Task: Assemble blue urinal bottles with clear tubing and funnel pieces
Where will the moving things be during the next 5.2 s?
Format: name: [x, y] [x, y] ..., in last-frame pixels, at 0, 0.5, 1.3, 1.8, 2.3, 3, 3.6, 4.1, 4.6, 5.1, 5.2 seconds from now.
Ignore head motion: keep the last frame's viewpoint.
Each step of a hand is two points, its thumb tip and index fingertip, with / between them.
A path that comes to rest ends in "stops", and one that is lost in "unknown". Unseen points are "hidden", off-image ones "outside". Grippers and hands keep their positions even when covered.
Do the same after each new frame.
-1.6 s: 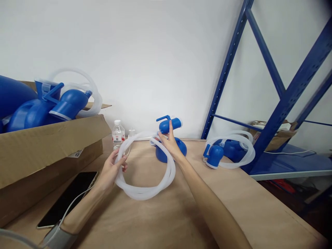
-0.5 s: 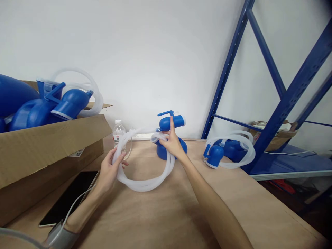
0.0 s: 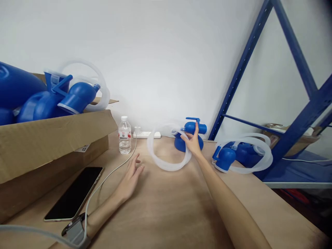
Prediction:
blue urinal bottle with clear tube and funnel: [186, 140] [189, 139] [194, 137] stops
blue funnel with handle: [225, 158] [225, 158] [225, 158] [225, 158] [200, 159] [147, 161] [147, 162] [142, 155] [147, 158] [147, 157] [145, 157]
coiled clear tube: [250, 152] [250, 152] [250, 152] [250, 152] [226, 154] [168, 158] [174, 157] [172, 153] stops
blue urinal bottle: [249, 154] [249, 154] [249, 154] [249, 154] [237, 157] [207, 164] [207, 158] stops
white plastic ring: [220, 169] [220, 169] [220, 169] [220, 169] [194, 171] [134, 174] [138, 181] [132, 170] [138, 175] [138, 172] [137, 172]
left hand: [141, 163]/[139, 154] [149, 181]/[152, 166] [149, 183]/[153, 172] [148, 183]/[152, 173] [148, 183]/[152, 172] [148, 168]/[132, 148] [145, 162]/[141, 155] [140, 158]/[133, 154] [142, 161]/[133, 161] [139, 158]/[126, 156] [140, 158]/[127, 154]

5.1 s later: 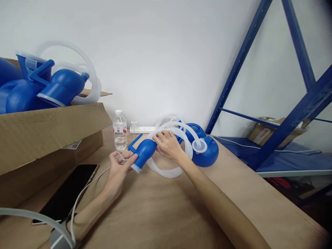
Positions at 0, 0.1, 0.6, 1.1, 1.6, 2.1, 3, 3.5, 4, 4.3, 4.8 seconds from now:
blue funnel with handle: [144, 152] [142, 152] [147, 152] [153, 148] [149, 150] [155, 148] [142, 155] [143, 158] stops
coiled clear tube: [170, 150] [170, 150] [177, 150] [183, 152] [183, 154] [182, 147] [179, 152] [175, 149] [172, 149] stops
clear round cap with strap: [123, 158] [123, 158] [133, 163] [133, 163] [118, 164] stops
white plastic ring: [135, 168] [134, 168] [140, 164] [147, 156] [142, 159] [143, 169] [140, 176] stops
left hand: [136, 153]/[122, 152] [137, 154]/[123, 150] [147, 164]/[130, 143] [142, 161]/[129, 145] [147, 167]/[145, 164] [146, 172]/[142, 177] [144, 162]/[126, 142] [145, 165]/[129, 146] [146, 161]/[131, 146] [147, 163]/[130, 147] [145, 164]/[127, 146]
right hand: [156, 143]/[153, 139] [151, 148]/[147, 141] [149, 150]/[138, 147] [155, 147]/[145, 139] [154, 152]/[142, 143] [159, 150]/[144, 143] [159, 156]/[157, 158] [161, 142]/[154, 143] [159, 138]/[154, 143] [161, 136]/[159, 141] [163, 135]/[162, 135]

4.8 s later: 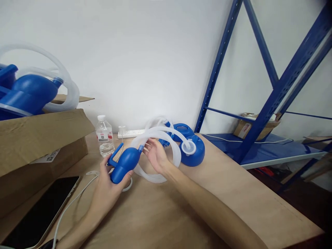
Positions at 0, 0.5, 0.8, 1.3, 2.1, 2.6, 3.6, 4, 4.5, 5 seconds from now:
blue funnel with handle: [126, 164] [130, 166] [130, 166] [123, 159] [123, 160] [130, 167] [133, 150] stops
coiled clear tube: [158, 152] [156, 152] [158, 149] [150, 144] [149, 140] [151, 138] [148, 139] [142, 143] [141, 142] [142, 135]
blue urinal bottle: [192, 151] [192, 151] [192, 151] [192, 151] [192, 151] [192, 151] [195, 157] [189, 167] stops
left hand: [130, 170]/[111, 153] [134, 173]/[116, 153] [130, 163]/[129, 160] [129, 164]/[113, 144] [124, 159]/[121, 155] [130, 171]/[122, 148] [125, 144]/[127, 144] [164, 157]/[159, 151] [154, 155]/[158, 152] [153, 149]/[154, 148]
right hand: [148, 138]/[148, 138] [149, 123]/[151, 140] [148, 122]/[153, 139] [139, 124]/[145, 131] [142, 121]/[148, 129] unknown

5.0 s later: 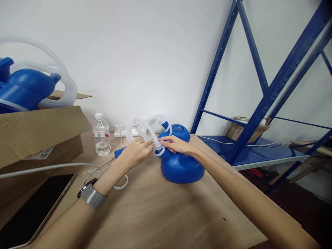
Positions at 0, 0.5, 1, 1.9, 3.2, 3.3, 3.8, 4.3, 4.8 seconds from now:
coiled clear tube: [140, 134] [134, 145] [131, 146] stops
blue urinal bottle: [182, 167] [182, 167] [182, 167] [179, 173] [179, 173] [180, 174] stops
left hand: [150, 148]/[151, 147] [146, 151]/[140, 155] [167, 158]/[156, 161] [163, 162]/[151, 167] [158, 167]/[153, 165] [158, 168]/[153, 166] [157, 167]/[153, 165] stops
right hand: [159, 142]/[154, 142] [157, 164]/[153, 152] [159, 163]/[156, 156] [158, 171]/[159, 162] [157, 172]/[154, 164] [156, 173]/[154, 165] [161, 157]/[153, 155] stops

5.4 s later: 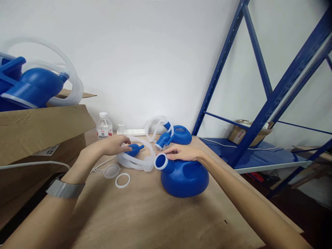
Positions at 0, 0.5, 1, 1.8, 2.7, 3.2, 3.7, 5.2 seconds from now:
blue urinal bottle: [185, 177] [192, 173] [192, 173] [187, 174] stops
left hand: [133, 148]/[130, 146] [130, 158]/[134, 148] [139, 187]/[148, 165] unknown
right hand: [165, 158]/[156, 157] [176, 175]/[169, 159] [174, 174]/[171, 161] [165, 175]/[168, 161] [173, 175]/[163, 155] [169, 169]/[163, 157] [169, 168]/[165, 157] [173, 160]/[166, 161]

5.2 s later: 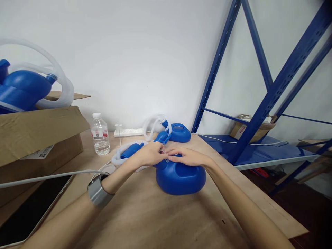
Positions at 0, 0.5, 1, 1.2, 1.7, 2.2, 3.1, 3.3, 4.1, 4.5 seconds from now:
blue funnel with handle: [131, 151] [131, 151] [131, 151] [131, 151] [131, 151] [124, 158] [119, 186] [122, 187] [129, 191] [150, 182]
coiled clear tube: [127, 158] [128, 157] [129, 154] [146, 153] [133, 154] stops
blue urinal bottle: [181, 176] [181, 175] [183, 176] [194, 171] [188, 160] stops
white plastic ring: hidden hidden hidden hidden hidden hidden [127, 166] [129, 165] [138, 165] [146, 170]
left hand: [168, 155]/[164, 157] [169, 152]/[163, 157] [168, 149]/[165, 146] [145, 150]/[147, 148] [124, 179]/[122, 181] [124, 173]/[125, 170] [136, 186]/[128, 157] [143, 202]/[124, 158] [143, 211]/[129, 163] [114, 172]/[117, 163]
right hand: [167, 160]/[161, 160] [166, 161]/[162, 162] [169, 160]/[163, 159] [181, 157]/[175, 153] [170, 186]/[169, 186] [138, 173]/[129, 158] [125, 175]/[127, 156] [130, 173]/[132, 159] [131, 183]/[135, 158] [148, 191]/[146, 159]

